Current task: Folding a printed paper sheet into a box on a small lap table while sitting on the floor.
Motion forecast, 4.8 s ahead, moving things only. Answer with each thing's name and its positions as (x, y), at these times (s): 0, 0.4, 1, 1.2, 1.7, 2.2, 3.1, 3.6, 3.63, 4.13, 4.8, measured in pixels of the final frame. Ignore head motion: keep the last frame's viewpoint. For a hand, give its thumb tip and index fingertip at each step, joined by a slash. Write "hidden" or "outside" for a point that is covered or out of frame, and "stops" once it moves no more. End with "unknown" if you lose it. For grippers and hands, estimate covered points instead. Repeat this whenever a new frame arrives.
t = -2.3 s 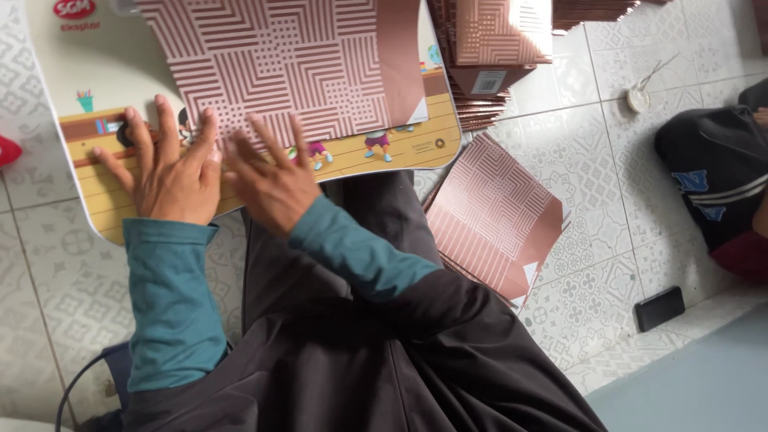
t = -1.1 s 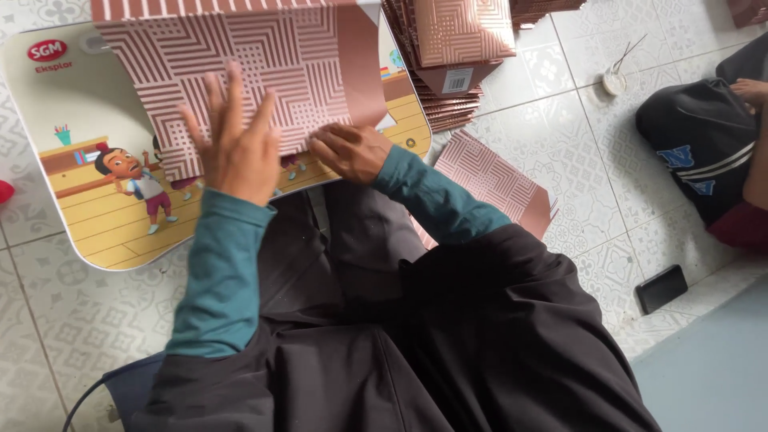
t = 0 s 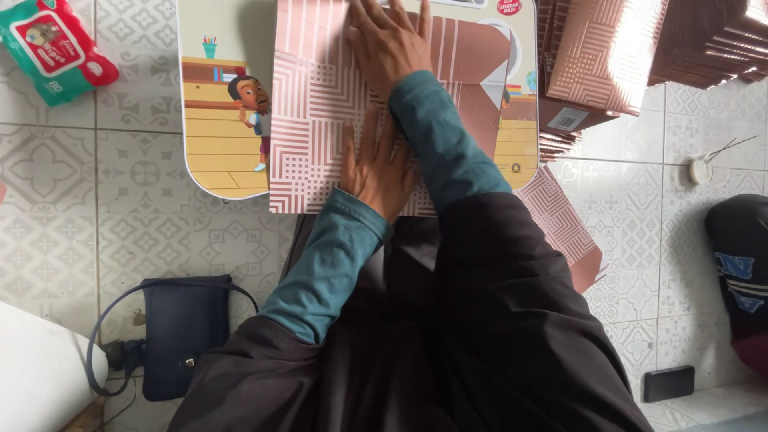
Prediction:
rose-gold patterned paper sheet: (378, 106) (381, 107) (387, 114) (391, 111) (421, 94) (431, 129) (428, 89) stops
left hand: (419, 167)/(410, 128) (407, 167)/(405, 126) (423, 171)/(417, 127) (424, 171)/(419, 127) (372, 151)/(323, 113) (356, 154)/(347, 113) (369, 103)/(344, 51) (371, 99)/(368, 66) (371, 99)/(369, 67) (370, 97)/(368, 74) (361, 103)/(370, 68)
right hand: (351, 29)/outside (306, 20)/outside (466, 30)/(483, 1) (435, 37)/(435, 3) (532, 6)/(528, 8) (583, 131)/(566, 135) (480, 107)/(507, 61) (447, 81)/(436, 37) (435, 72)/(420, 31) (373, 44)/(361, 4) (375, 36)/(360, 2)

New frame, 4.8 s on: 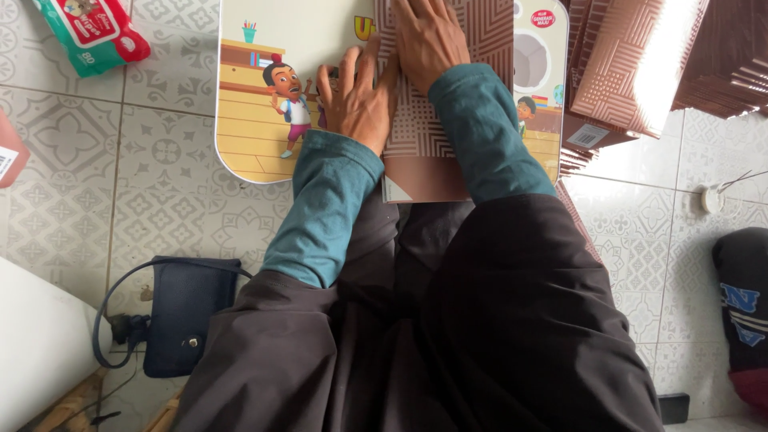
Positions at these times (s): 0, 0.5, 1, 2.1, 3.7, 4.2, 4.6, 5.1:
rose-gold patterned paper sheet: (446, 78) (445, 77) (447, 84) (462, 96) (448, 91) (448, 98) (448, 104) (454, 74)
left hand: (382, 89)/(393, 56) (384, 110)/(383, 87) (386, 124)/(381, 85) (463, 105)/(463, 59) (446, 104)/(451, 57) (460, 104)/(483, 68) (483, 96)/(502, 61) (482, 89)/(498, 50)
right hand: (402, 25)/outside (397, 28)/(392, 16) unknown

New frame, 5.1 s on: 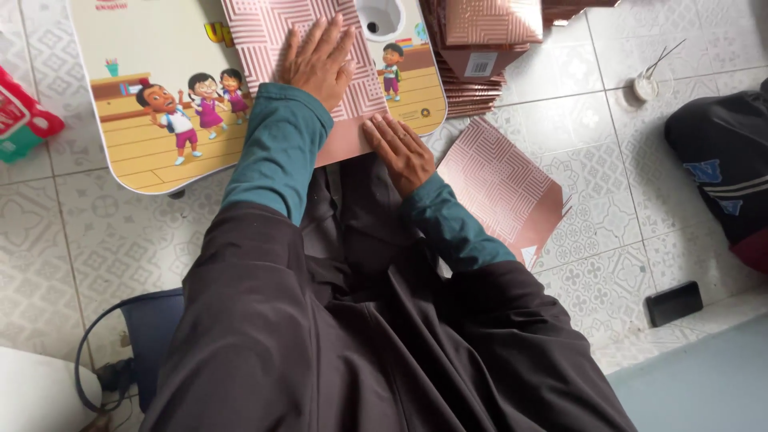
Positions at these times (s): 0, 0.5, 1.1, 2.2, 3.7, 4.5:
rose-gold patterned paper sheet: (312, 58) (427, 101) (589, 221) (505, 247) (476, 215) (482, 206)
right hand: (379, 147)/(368, 123) (561, 177)/(543, 163) (631, 306)/(641, 285) (525, 329)/(489, 328) (480, 295)/(480, 278) (503, 265)/(508, 268)

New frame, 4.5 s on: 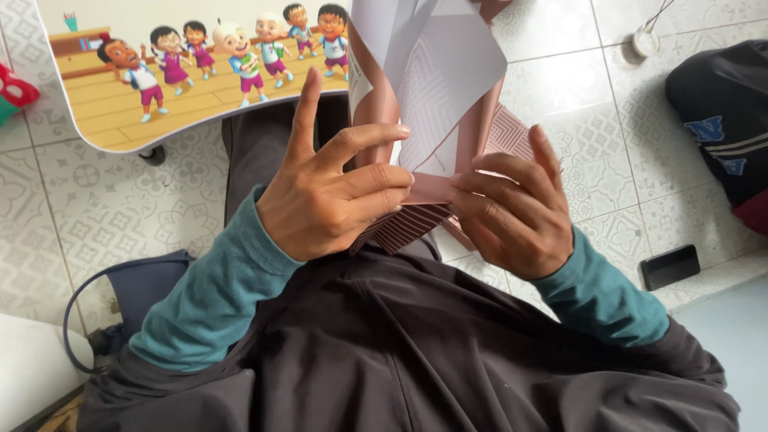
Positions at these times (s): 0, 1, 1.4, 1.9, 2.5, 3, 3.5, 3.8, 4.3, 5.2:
rose-gold patterned paper sheet: (420, 132) (413, 155) (411, 160) (413, 144) (401, 178) (400, 210) (398, 217) (399, 220) (398, 224) (434, 160)
left hand: (408, 184)/(410, 185) (424, 169)/(418, 163) (421, 164)/(421, 163) (395, 172)/(405, 172) (358, 162)/(376, 117) (379, 174)/(408, 152) (379, 173)/(404, 156) (373, 171)/(389, 172) (378, 175)/(387, 171) (452, 281)/(434, 220)
right hand: (451, 196)/(453, 196) (457, 175)/(461, 151) (449, 169)/(457, 165) (471, 168)/(474, 167) (447, 238)/(448, 235) (440, 168)/(438, 133) (444, 161)/(442, 150) (446, 165)/(442, 152) (414, 164)/(412, 155) (503, 104)/(504, 107)

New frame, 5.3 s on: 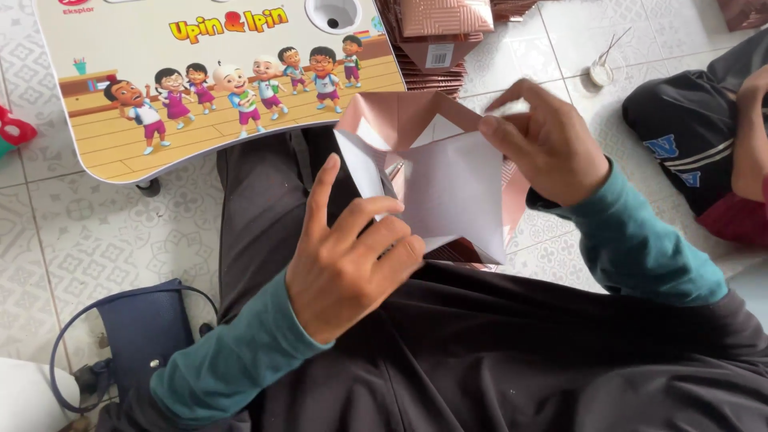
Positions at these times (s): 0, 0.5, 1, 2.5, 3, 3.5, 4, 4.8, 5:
rose-gold patterned paper sheet: (426, 182) (426, 186) (433, 177) (442, 164) (434, 177) (423, 157) (425, 155) (414, 152) (400, 168)
left hand: (419, 239)/(414, 241) (410, 246)/(405, 256) (398, 209)/(422, 187) (419, 213)/(420, 212) (409, 176)/(422, 194) (429, 208)/(430, 189) (428, 198)/(427, 194) (398, 210)/(401, 185) (361, 173)/(355, 127)
right hand: (485, 134)/(493, 119) (454, 263)/(425, 261) (480, 236)/(438, 209) (436, 220)/(435, 218) (446, 232)/(444, 204) (456, 216)/(452, 190) (448, 209)/(455, 202) (467, 215)/(464, 209) (449, 258)/(446, 239)

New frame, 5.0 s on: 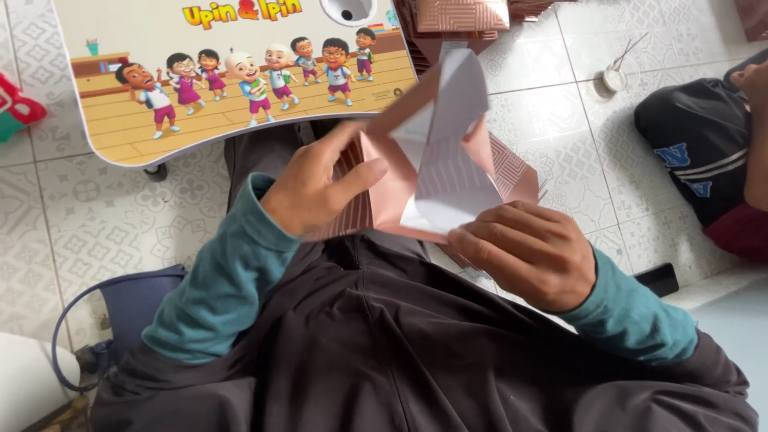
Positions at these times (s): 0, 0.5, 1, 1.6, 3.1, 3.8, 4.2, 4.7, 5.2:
rose-gold patterned paper sheet: (414, 168) (428, 232) (427, 236) (420, 239) (279, 54) (286, 77) stops
left hand: (375, 171)/(370, 125) (398, 189)/(406, 183) (396, 192)/(414, 176) (388, 191)/(400, 177) (248, 134)/(235, 88) (243, 122)/(242, 94) (242, 120)/(247, 113) (248, 109)/(244, 120) (259, 117)/(252, 119)
right hand: (459, 260)/(457, 240) (441, 174)/(439, 154) (448, 180)/(448, 168) (468, 162)/(468, 157) (305, 168)/(291, 92) (351, 94)/(348, 78) (350, 88)/(343, 87) (355, 88)/(339, 92) (338, 92)/(334, 94)

